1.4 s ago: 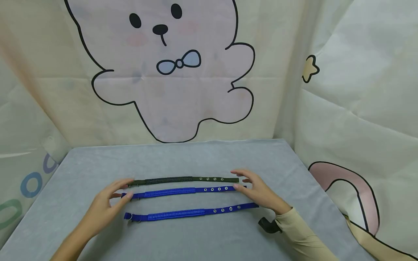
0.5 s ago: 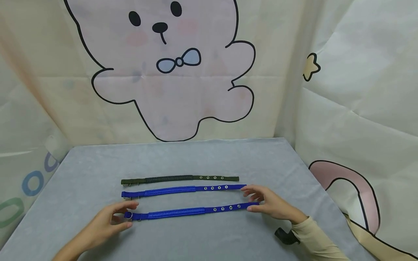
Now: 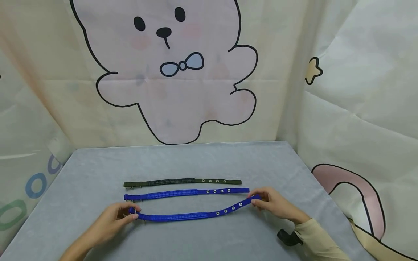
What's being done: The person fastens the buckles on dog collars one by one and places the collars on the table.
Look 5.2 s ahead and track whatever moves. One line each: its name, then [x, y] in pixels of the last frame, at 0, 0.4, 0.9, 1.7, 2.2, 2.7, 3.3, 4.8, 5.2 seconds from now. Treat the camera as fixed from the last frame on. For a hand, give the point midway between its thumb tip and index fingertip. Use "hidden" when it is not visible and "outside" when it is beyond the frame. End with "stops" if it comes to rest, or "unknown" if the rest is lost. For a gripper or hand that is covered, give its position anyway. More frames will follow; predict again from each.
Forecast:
blue dog collar: [192, 216] [190, 211] [183, 193] [185, 192] [186, 191] [187, 192] [187, 193] [185, 194] [183, 196]
left hand: [143, 215] [156, 197] [162, 174] [157, 168] [161, 166] [168, 168] [171, 170] [182, 175] [182, 174]
right hand: [252, 202] [232, 179] [213, 168] [208, 175] [206, 176] [206, 176] [203, 180] [194, 181] [193, 182]

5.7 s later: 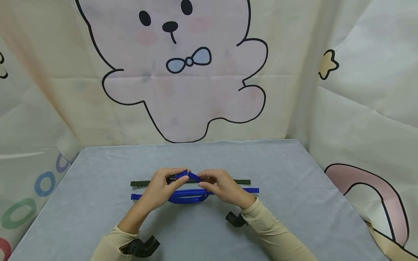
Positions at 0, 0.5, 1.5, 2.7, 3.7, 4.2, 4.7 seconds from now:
blue dog collar: [187, 199] [186, 201] [184, 204] [183, 203] [183, 203] [182, 208] [181, 205]
left hand: [192, 177] [194, 175] [198, 185] [198, 186] [195, 180] [193, 178] [193, 182]
right hand: [199, 183] [197, 181] [194, 181] [198, 176] [201, 170] [200, 172] [196, 180]

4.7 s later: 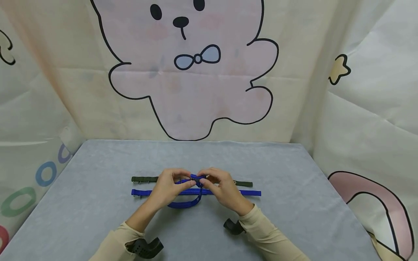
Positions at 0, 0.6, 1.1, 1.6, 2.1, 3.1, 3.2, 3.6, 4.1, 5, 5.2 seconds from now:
right hand: [200, 180] [202, 181] [200, 179] [203, 179] [200, 183] [200, 180] [200, 180] [204, 174] [208, 169] [213, 165] [214, 164]

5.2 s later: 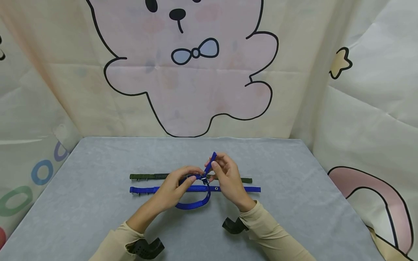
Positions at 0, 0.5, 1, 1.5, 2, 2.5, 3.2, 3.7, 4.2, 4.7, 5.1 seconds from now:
blue dog collar: [189, 206] [188, 207] [188, 203] [187, 207] [184, 207] [183, 206] [181, 205] [180, 205] [185, 206] stops
left hand: [204, 175] [204, 177] [202, 178] [200, 178] [197, 176] [196, 175] [193, 176] [191, 178] [194, 176] stops
right hand: [213, 161] [212, 161] [203, 170] [201, 173] [201, 170] [200, 172] [199, 176] [200, 175] [201, 175] [200, 175] [198, 176]

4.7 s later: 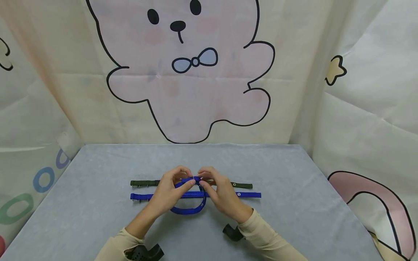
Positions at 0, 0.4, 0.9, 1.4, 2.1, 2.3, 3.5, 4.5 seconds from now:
blue dog collar: [185, 211] [185, 208] [188, 202] [194, 197] [193, 201] [193, 201] [172, 220] [148, 239]
left hand: [196, 180] [195, 179] [188, 170] [188, 170] [185, 171] [184, 172] [167, 184] [143, 200]
right hand: [200, 179] [198, 181] [203, 173] [213, 164] [212, 166] [211, 167] [191, 185] [170, 204]

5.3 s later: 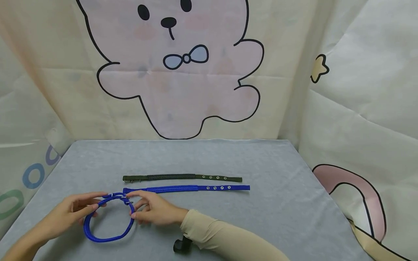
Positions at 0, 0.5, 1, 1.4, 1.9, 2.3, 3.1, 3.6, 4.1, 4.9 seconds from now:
blue dog collar: [105, 239] [86, 243] [74, 247] [75, 242] [82, 238] stops
left hand: [105, 200] [89, 204] [74, 211] [73, 207] [75, 204] [74, 191] [115, 175] [142, 165] [154, 163] [143, 175]
right hand: [129, 207] [114, 213] [101, 217] [101, 212] [105, 209] [121, 202] [165, 188] [188, 174] [202, 166] [235, 181]

